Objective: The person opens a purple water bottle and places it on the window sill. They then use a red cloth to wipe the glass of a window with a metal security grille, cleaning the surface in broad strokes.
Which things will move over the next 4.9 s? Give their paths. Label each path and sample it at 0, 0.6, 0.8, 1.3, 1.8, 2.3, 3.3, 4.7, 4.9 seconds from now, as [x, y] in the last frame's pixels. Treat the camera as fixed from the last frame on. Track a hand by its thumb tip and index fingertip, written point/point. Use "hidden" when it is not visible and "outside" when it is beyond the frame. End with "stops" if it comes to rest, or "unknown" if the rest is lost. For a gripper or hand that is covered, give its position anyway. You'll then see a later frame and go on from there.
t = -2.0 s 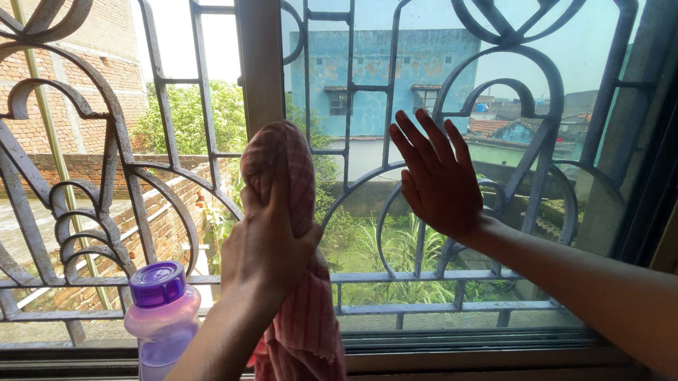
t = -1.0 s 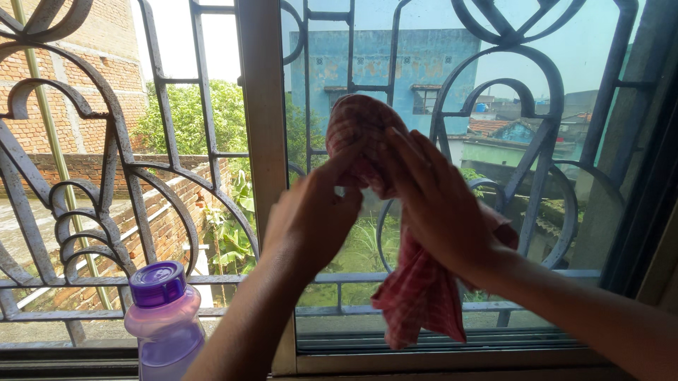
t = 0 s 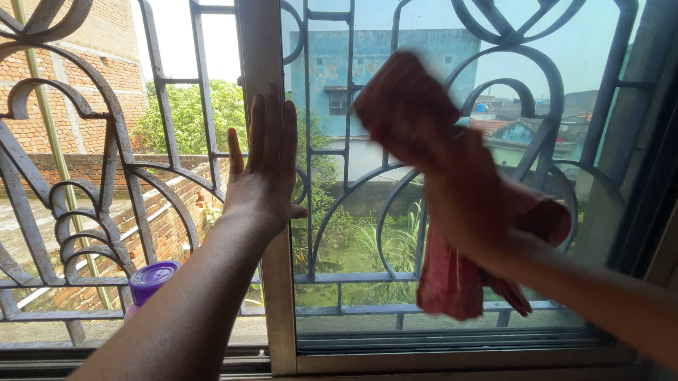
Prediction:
red checked cloth: [450, 185] [533, 154] [485, 153] [414, 217] [567, 159] [387, 208] [390, 174] [359, 185] [334, 158]
right hand: [434, 172]/[386, 140] [516, 120]/[504, 96] [472, 131]/[466, 58] [386, 211]/[360, 201] [559, 143]/[573, 87] [381, 203]/[346, 181] [363, 169]/[326, 142] [347, 167]/[323, 142] [327, 130]/[284, 97]

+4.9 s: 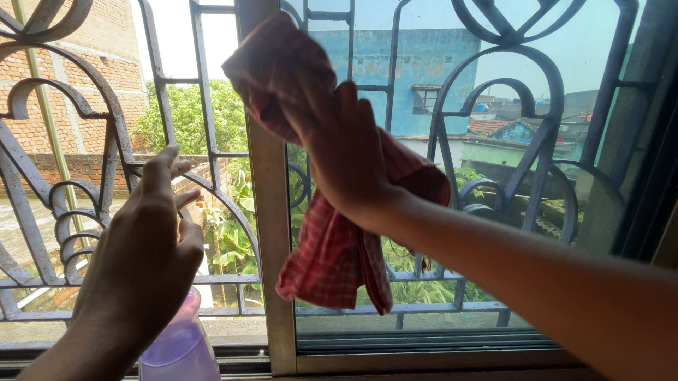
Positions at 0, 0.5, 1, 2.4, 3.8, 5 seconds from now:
red checked cloth: [334, 159] [339, 244] [344, 280] [394, 208] [439, 294] [421, 300]
left hand: [183, 222]/[172, 152] [207, 228]/[223, 193] [193, 227]/[189, 180] [245, 247]/[285, 159] stops
right hand: [327, 131]/[283, 98] [306, 232]/[299, 229] [305, 275]/[295, 272] [367, 204]/[346, 183] [389, 300]/[362, 282] [391, 301]/[364, 281]

